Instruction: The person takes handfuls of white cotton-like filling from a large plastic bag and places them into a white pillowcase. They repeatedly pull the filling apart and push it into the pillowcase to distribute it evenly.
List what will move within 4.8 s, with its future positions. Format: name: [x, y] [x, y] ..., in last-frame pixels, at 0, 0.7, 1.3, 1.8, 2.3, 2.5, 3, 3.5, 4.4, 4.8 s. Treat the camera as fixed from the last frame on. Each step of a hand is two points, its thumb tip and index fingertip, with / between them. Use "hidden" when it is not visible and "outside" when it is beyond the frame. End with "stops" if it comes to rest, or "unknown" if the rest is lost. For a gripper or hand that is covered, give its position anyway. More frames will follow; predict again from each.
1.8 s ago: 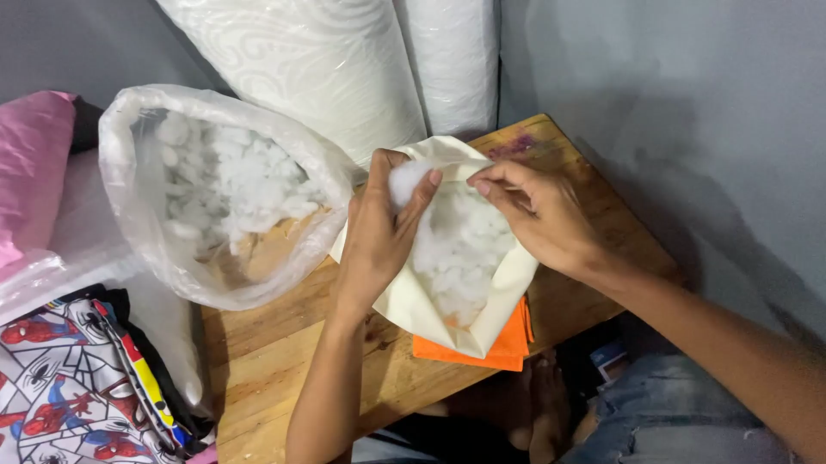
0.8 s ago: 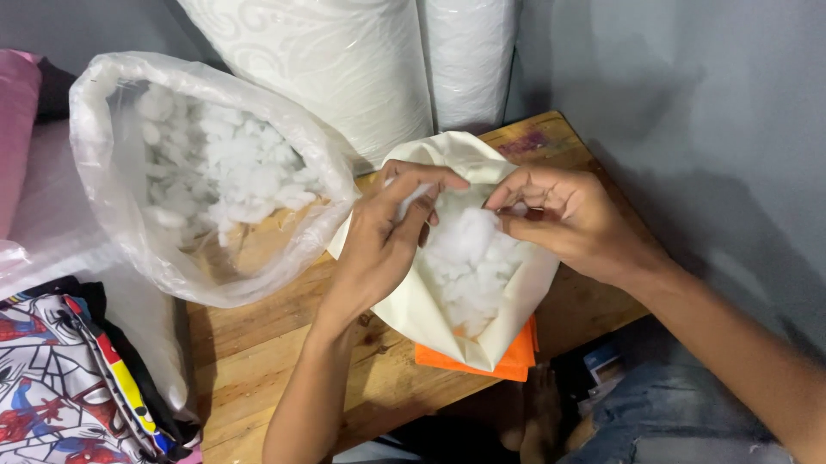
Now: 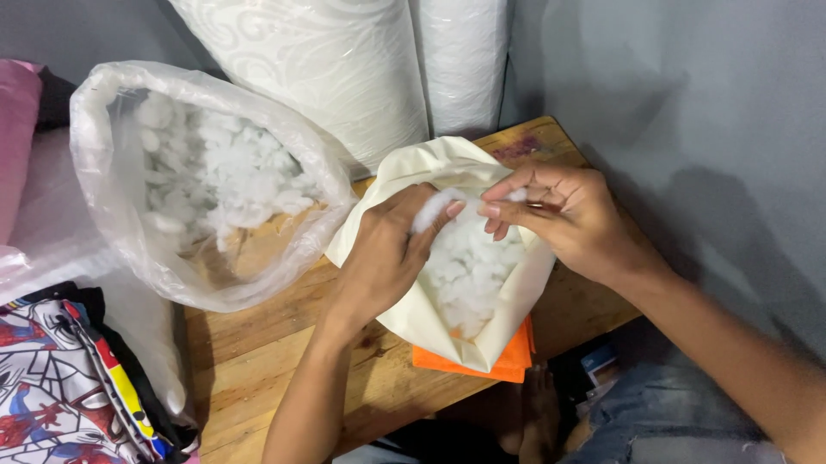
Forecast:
handful of white filling: [436, 209] [390, 199] [435, 218] [445, 226] [394, 231] [385, 225] [406, 226] [415, 231] [430, 236] [439, 239]
left hand: [455, 212]/[449, 219] [375, 188]/[392, 223] [447, 230]/[438, 218] [450, 234]/[453, 220] [425, 222]/[412, 220] [423, 220]/[422, 218] [419, 221]/[444, 211] [433, 241]/[432, 216] [449, 230]/[442, 225] [493, 260]/[481, 176]
right hand: [492, 209]/[485, 200] [482, 209]/[467, 191] [486, 218]/[480, 205] [480, 218]/[467, 208] [547, 170]/[545, 149] [514, 185]/[522, 160] [529, 196]/[545, 186] [483, 211]/[486, 207] [552, 217]/[558, 196] [515, 227]/[519, 215]

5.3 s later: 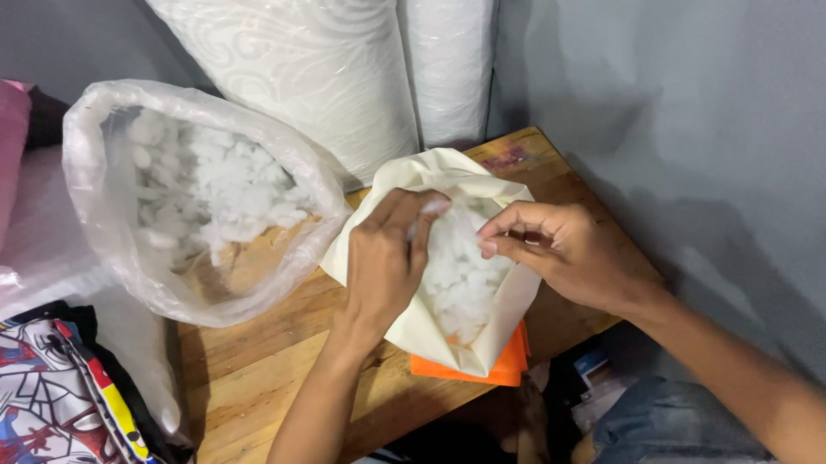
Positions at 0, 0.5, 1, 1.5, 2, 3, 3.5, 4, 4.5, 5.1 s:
handful of white filling: [426, 217] [440, 245] [423, 241] [405, 237] [415, 265] [413, 245] [411, 233] [433, 223] [447, 221] [350, 175]
left hand: [439, 209]/[449, 201] [448, 252]/[458, 232] [432, 230]/[439, 228] [442, 233]/[431, 230] [433, 286]/[428, 253] [429, 252]/[421, 231] [423, 239]/[424, 195] [455, 245]/[441, 205] [437, 235]/[441, 206] [337, 163]/[335, 152]
right hand: [488, 243]/[479, 242] [505, 217]/[500, 217] [498, 220]/[479, 211] [460, 233]/[453, 219] [465, 216]/[463, 214] [483, 233]/[464, 222] [453, 258]/[444, 202] [465, 230]/[465, 225] [461, 235]/[458, 202] [477, 239]/[478, 227]

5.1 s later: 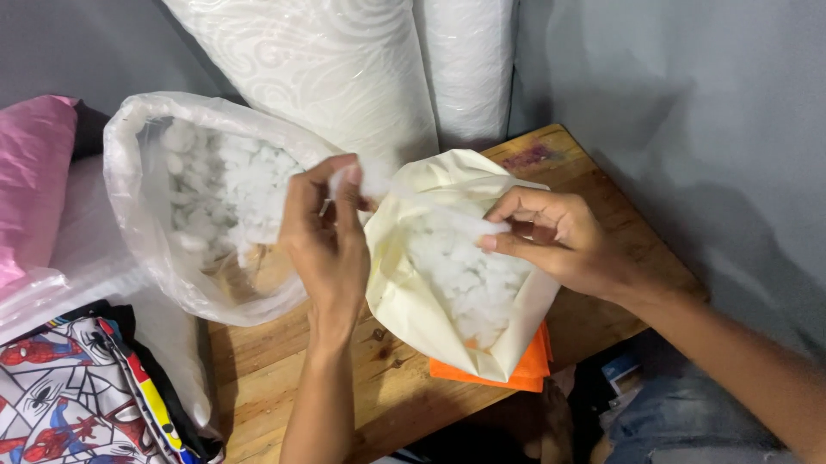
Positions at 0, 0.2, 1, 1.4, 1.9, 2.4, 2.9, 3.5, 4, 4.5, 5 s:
cream pillowcase: [462, 263] [462, 263] [462, 263] [462, 263] [468, 258] [467, 256] [479, 255] [466, 262] stops
handful of white filling: [364, 180] [268, 180] hidden hidden hidden hidden hidden hidden hidden hidden hidden
left hand: [350, 169]/[349, 158] [255, 171]/[244, 156] [448, 292]/[455, 289] [398, 258]/[413, 254] [403, 266]/[387, 273] [384, 257]/[366, 269] [387, 263]/[367, 272] [275, 235]/[232, 195] [255, 211]/[241, 208] [289, 220]/[265, 199] [286, 249]/[271, 194]
right hand: [494, 242]/[494, 230] [519, 226]/[508, 216] [483, 229]/[478, 210] [472, 226]/[453, 230] [447, 286]/[414, 244] [424, 261]/[416, 236] [435, 263]/[421, 250] [502, 265]/[488, 251] [496, 248]/[482, 242] [478, 256]/[466, 248] [486, 256]/[473, 249]

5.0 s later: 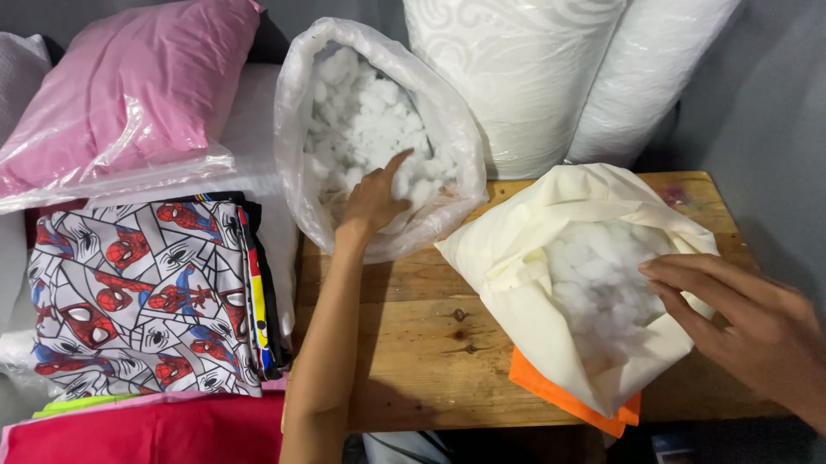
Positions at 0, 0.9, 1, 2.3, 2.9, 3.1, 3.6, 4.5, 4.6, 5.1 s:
handful of white filling: [403, 183] [335, 124] [353, 121] [568, 333] [571, 274] [597, 282] [588, 293] [565, 271] [569, 265] [606, 274]
left hand: [405, 206]/[411, 150] [347, 113]/[383, 127] [366, 118]/[402, 130] [568, 307]/[544, 342] [586, 288]/[560, 290] [595, 297]/[573, 302] [624, 308]/[599, 307] [557, 247]/[586, 247] [569, 249]/[590, 238] [662, 301]/[651, 250]
right hand: [657, 282]/[649, 270] [639, 283]/[632, 274] [639, 278]/[627, 263] [714, 306]/[709, 300] [670, 303]/[655, 278] [706, 287]/[688, 268] [684, 298]/[687, 289] [632, 269]/[616, 245] [638, 267]/[627, 239] [635, 297]/[627, 278]

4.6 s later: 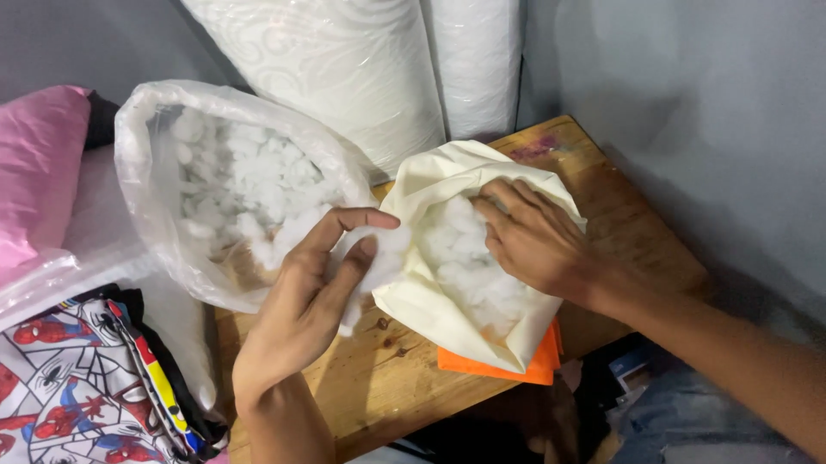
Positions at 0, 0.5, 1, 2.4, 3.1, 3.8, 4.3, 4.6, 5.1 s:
handful of white filling: [378, 258] [410, 255] [425, 245] [352, 215] [335, 255] [346, 264] stops
left hand: [367, 244]/[394, 225] [453, 265]/[446, 219] [450, 256]/[438, 258] [356, 202]/[348, 212] [320, 239]/[352, 228] [376, 264]/[355, 279] stops
right hand: [492, 227]/[475, 205] [442, 267]/[430, 252] [455, 286]/[446, 211] [481, 271]/[478, 269] [449, 244]/[462, 232] [421, 281]/[411, 285] [433, 247]/[440, 244] [476, 214]/[453, 204] [391, 280]/[384, 268]

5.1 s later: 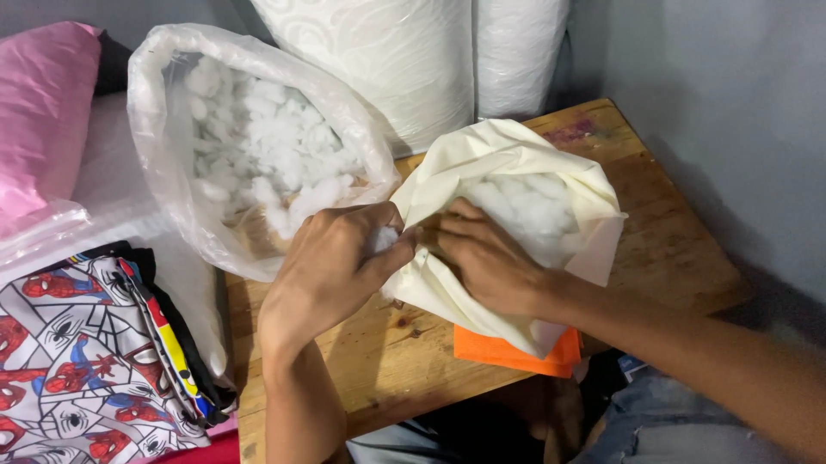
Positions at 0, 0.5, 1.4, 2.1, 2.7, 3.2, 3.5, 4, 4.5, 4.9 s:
handful of white filling: [383, 240] [372, 227] [313, 151] [592, 191] [559, 209] hidden hidden hidden hidden hidden
left hand: [408, 242]/[387, 254] [385, 200]/[393, 220] [348, 170]/[334, 191] [483, 265]/[506, 249] [453, 232]/[409, 185] [420, 192]/[412, 206] [417, 186]/[408, 198] [424, 186]/[415, 194] [428, 189]/[419, 201] [429, 200]/[424, 206]
right hand: [421, 262]/[414, 249] [458, 233]/[451, 227] [546, 248]/[556, 256] [574, 210]/[563, 187] [547, 227]/[557, 201] [459, 225]/[445, 219] [456, 249]/[446, 259] [465, 248]/[447, 221] [498, 266]/[484, 245] [485, 253]/[487, 246]

